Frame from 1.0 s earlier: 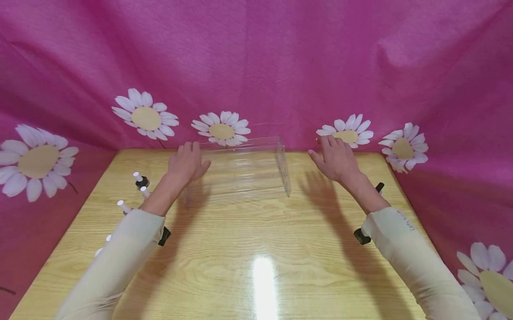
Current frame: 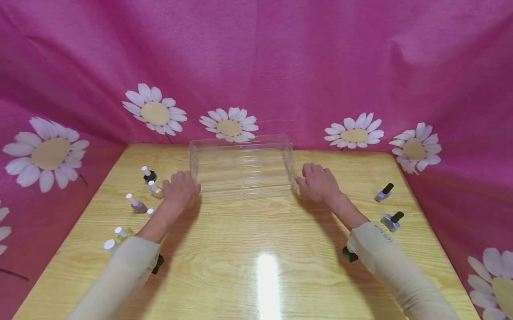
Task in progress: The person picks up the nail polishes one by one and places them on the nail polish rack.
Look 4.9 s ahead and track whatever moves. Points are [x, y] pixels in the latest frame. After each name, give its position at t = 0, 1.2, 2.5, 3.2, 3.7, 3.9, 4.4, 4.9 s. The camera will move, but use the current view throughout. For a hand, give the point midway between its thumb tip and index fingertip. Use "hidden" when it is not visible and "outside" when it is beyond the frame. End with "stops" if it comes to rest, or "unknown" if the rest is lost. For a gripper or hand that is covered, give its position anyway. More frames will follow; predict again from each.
clear acrylic tiered rack: [242, 162] [242, 161] [267, 162] [279, 163] stops
left hand: [199, 182] [197, 187] [220, 178] [232, 178] [233, 178] [233, 176] [212, 176] [176, 198]
right hand: [303, 177] [297, 181] [319, 185] [331, 187] stops

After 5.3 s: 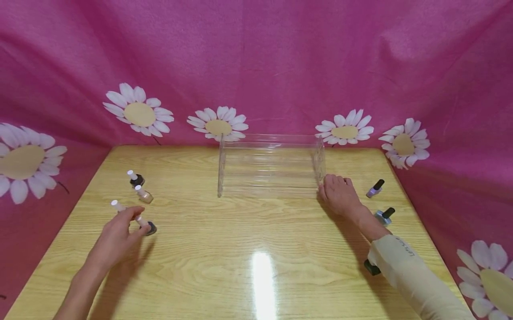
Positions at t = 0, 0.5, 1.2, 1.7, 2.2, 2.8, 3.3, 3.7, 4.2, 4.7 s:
navy nail polish with white cap: [147, 226] [147, 226] [147, 225] [150, 223] [148, 224] [159, 215] [184, 184] [204, 166] [224, 147] [237, 134]
left hand: [155, 215] [157, 218] [156, 220] [160, 222] [160, 223] [172, 215] [192, 184] [209, 164] [228, 148] [241, 134]

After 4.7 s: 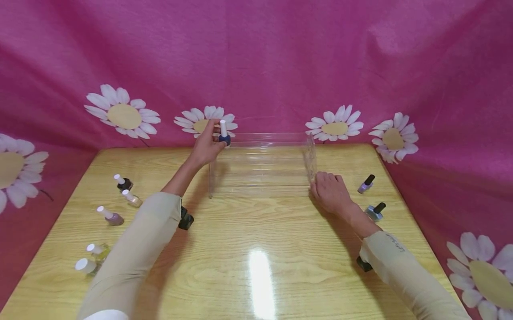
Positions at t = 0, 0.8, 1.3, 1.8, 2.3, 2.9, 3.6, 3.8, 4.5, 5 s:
left hand: [229, 134] [232, 129] [236, 133] [236, 134] [233, 135] [222, 137] [186, 159] [172, 167] [140, 186] [117, 205]

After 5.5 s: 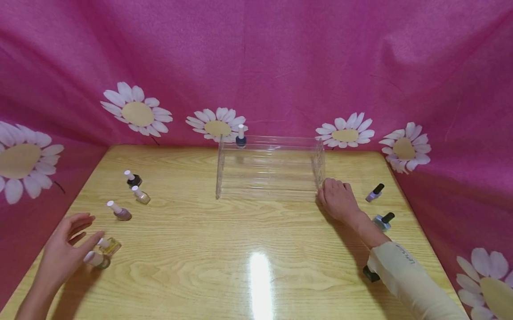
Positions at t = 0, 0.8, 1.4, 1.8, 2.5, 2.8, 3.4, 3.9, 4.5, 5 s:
pale green nail polish with wide white cap: [97, 260] [97, 260] [96, 259] [96, 258] [83, 244] [101, 232] [146, 204] [187, 179] [229, 157] [260, 142]
left hand: [108, 220] [109, 248] [112, 253] [112, 254] [95, 236] [109, 224] [154, 199] [194, 174] [235, 154] [264, 140]

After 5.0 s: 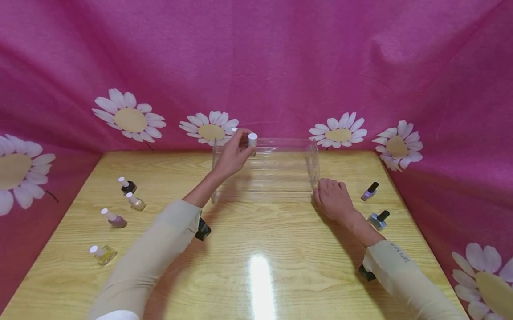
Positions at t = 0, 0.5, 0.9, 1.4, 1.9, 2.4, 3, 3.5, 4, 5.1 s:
pale green nail polish with wide white cap: [252, 144] [263, 137] [263, 136] [267, 140] stops
left hand: [257, 142] [268, 134] [268, 134] [271, 138] [270, 138] [266, 136] [249, 141] [208, 164] [159, 182] [111, 233]

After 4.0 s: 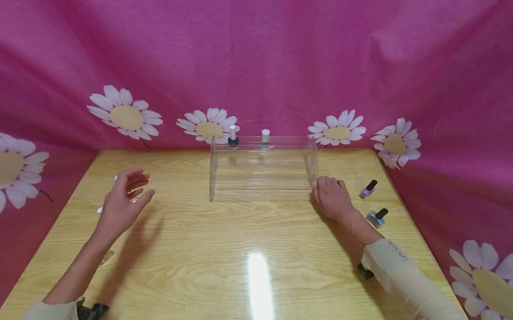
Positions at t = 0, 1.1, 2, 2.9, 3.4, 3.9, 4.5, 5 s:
yellow nail polish with white cap: [105, 256] [105, 256] [100, 252] [142, 220] [174, 195] [205, 179] [239, 159] [272, 148]
left hand: [156, 180] [108, 233] [111, 247] [148, 214] [179, 190] [210, 176] [243, 157] [275, 145]

